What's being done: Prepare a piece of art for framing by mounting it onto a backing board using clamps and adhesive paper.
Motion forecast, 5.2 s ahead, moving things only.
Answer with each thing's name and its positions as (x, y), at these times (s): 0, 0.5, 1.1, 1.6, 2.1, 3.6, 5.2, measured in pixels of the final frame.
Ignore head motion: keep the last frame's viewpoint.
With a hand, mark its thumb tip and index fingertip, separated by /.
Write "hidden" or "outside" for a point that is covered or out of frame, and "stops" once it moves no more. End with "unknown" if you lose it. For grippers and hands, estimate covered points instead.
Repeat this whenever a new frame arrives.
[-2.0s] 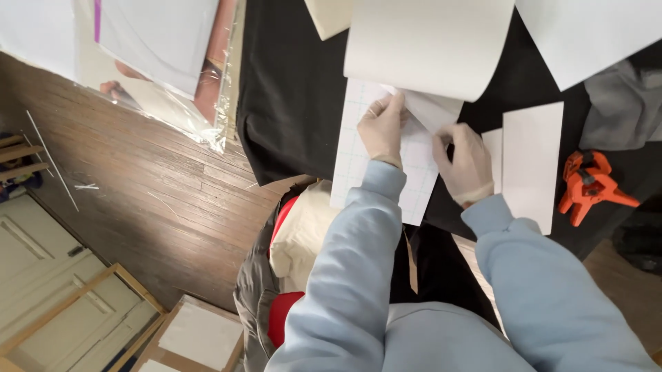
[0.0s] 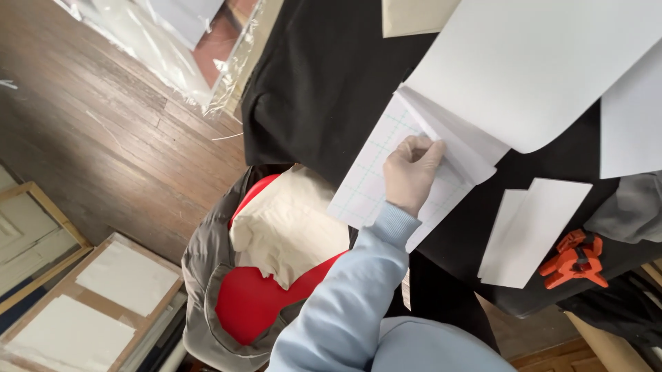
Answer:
black art print with white back: hidden hidden (417, 199) (409, 200) (413, 203) (526, 91) hidden
grid-printed adhesive liner paper: (414, 160) (413, 156) (356, 177) hidden hidden (405, 225) (364, 231)
left hand: (441, 145)/(437, 152) (425, 156)/(421, 165) (409, 166)/(414, 152) (406, 167)/(409, 158) (405, 166)/(406, 160) (394, 183)/(393, 182) (332, 255)/(327, 259)

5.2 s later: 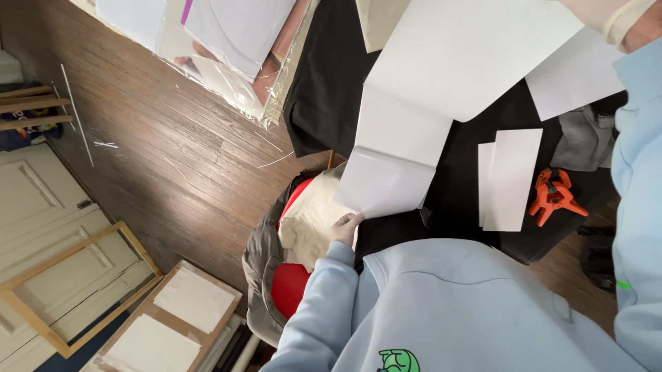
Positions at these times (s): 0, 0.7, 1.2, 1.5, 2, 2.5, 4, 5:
black art print with white back: hidden hidden hidden hidden (455, 51) (436, 75) (442, 82) (438, 92)
grid-printed adhesive liner paper: (383, 184) (384, 190) (383, 202) (385, 194) (387, 199) (387, 193) (397, 150) (397, 150)
left hand: (362, 215)/(358, 219) (366, 225)/(365, 232) (361, 239)/(360, 245) (364, 225)/(362, 229) (366, 224)/(364, 228) (365, 216)/(365, 219) outside/(409, 1) outside/(407, 0)

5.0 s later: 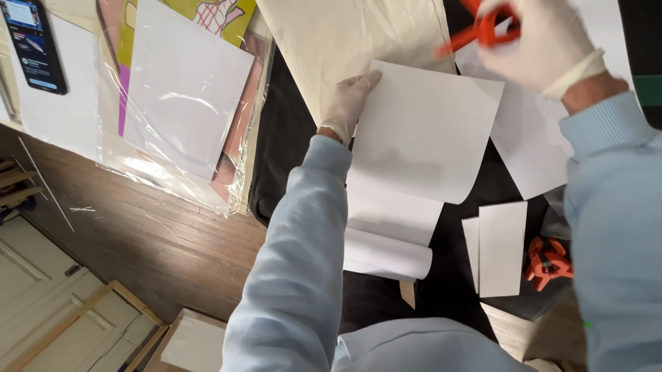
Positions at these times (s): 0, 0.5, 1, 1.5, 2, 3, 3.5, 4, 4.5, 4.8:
grid-printed adhesive liner paper: (387, 253) (387, 253) (387, 253) (383, 253) (393, 270) (379, 287) (375, 291) (374, 300) (369, 310) (364, 319)
white adhesive backing board: (393, 215) (393, 215) (393, 215) (393, 215) (393, 215) (393, 227) (391, 233) (393, 227) (392, 227) (389, 236)
orange spring clamp: (488, 26) (466, 62) (490, 60) stops
left hand: (377, 70)/(375, 78) (373, 74)/(366, 82) (316, 232)/(317, 231) (369, 279)/(367, 261) (379, 286)/(376, 282) (319, 277)/(328, 268) (332, 283)/(341, 275) (333, 273)/(340, 267) stops
right hand: (477, 56)/(481, 26) (464, 81)/(460, 65) (514, 169)/(516, 164) (457, 284)/(454, 273) (434, 300)/(430, 289) (383, 330)/(380, 322) (376, 334)/(373, 327) (374, 346)/(369, 343) (371, 362)/(365, 360) outside

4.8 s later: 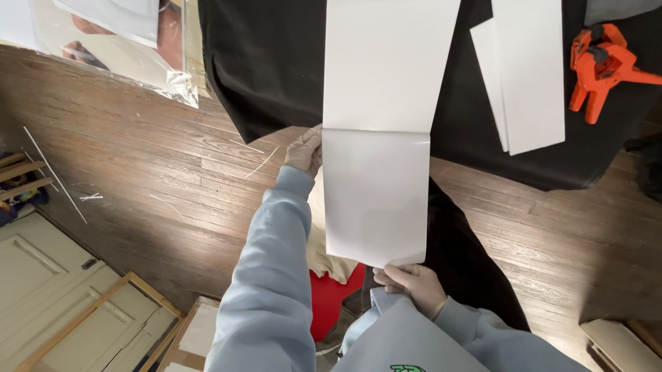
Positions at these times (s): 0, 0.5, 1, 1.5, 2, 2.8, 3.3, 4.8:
grid-printed adhesive liner paper: (375, 196) (378, 199) (377, 202) (380, 218) (422, 233) (533, 236) (192, 32) outside
white adhesive backing board: (386, 67) (385, 69) (385, 71) (383, 74) (381, 70) (378, 21) stops
left hand: (321, 131)/(328, 125) (317, 125)/(327, 125) (318, 122)/(322, 125) (317, 120)/(324, 122) (315, 118)/(323, 120) (302, 138)/(323, 141) (89, 49)/(118, 17) outside
right hand: (389, 266)/(382, 268) (391, 265)/(383, 265) (388, 275)/(382, 275) (404, 294)/(406, 281) (485, 310)/(469, 284) (575, 278)/(562, 237) (286, 123)/(256, 110) outside

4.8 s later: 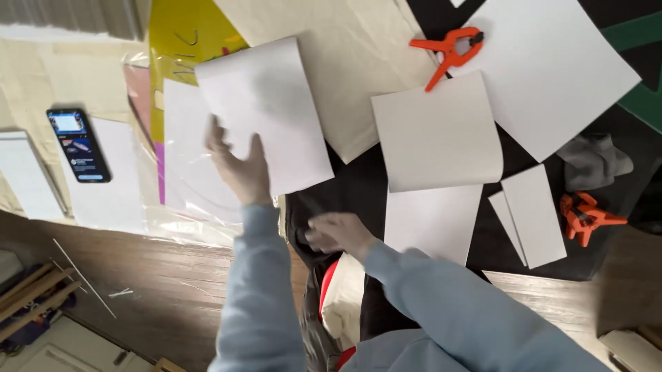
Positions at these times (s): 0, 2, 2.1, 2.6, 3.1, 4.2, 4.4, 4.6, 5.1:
black art print with white back: (437, 134) (442, 196) (442, 197) (447, 205) (443, 202) (431, 198) (438, 205) (434, 208) hidden
grid-printed adhesive liner paper: (267, 116) (266, 137) stops
large glossy white sheet: (548, 70) (548, 70) (548, 70) (514, 85) (556, 66) (435, 176) (435, 180) (438, 185) (452, 218)
left hand: (255, 138)/(213, 117) (405, 204)/(408, 195) (406, 206)/(410, 197) (414, 229)/(415, 224) (415, 234)/(423, 227) (410, 219)/(409, 210) (411, 219)/(403, 208) (410, 222)/(400, 211) (455, 274)/(453, 267)
right hand: (319, 221)/(313, 221) (597, 120)/(575, 91) (600, 126)/(572, 98) (595, 103)/(582, 99) (607, 101)/(607, 105) (486, 240)/(483, 226) (485, 238)/(487, 226) (485, 244)/(487, 235) (495, 289)/(485, 284)

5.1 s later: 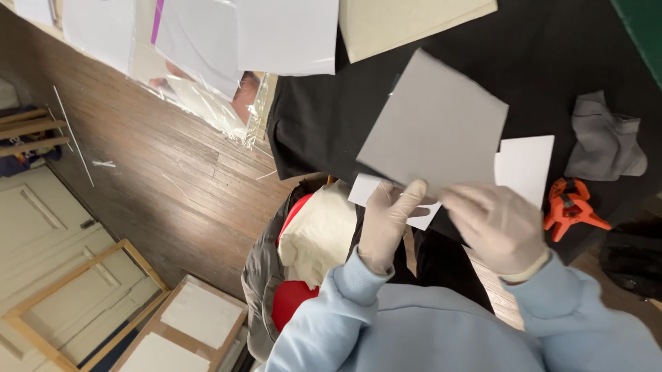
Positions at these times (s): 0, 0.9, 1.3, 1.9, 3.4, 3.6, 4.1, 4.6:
black art print with white back: hidden hidden hidden (437, 82) hidden (408, 93) (406, 91) (404, 88)
large glossy white sheet: (437, 126) (440, 158) (440, 161) (432, 163) (430, 168) (428, 166) (422, 165) (422, 157)
grey cloth: (605, 139) (608, 121) (570, 123) (461, 111) (421, 100) (428, 104) (437, 109) (462, 106)
left hand: (418, 183)/(420, 186) (415, 206)/(418, 204) (416, 210)/(419, 211) (418, 211)/(424, 222) (415, 212)/(423, 219) (414, 212)/(421, 221) (412, 209)/(419, 220) (409, 209)/(417, 217)
right hand: (453, 203)/(444, 189) (607, 138)/(618, 114) (572, 125)/(573, 105) (468, 113)/(454, 108) (429, 111)/(410, 103) (436, 116)/(418, 109) (450, 121)/(434, 113) (467, 124)/(457, 113)

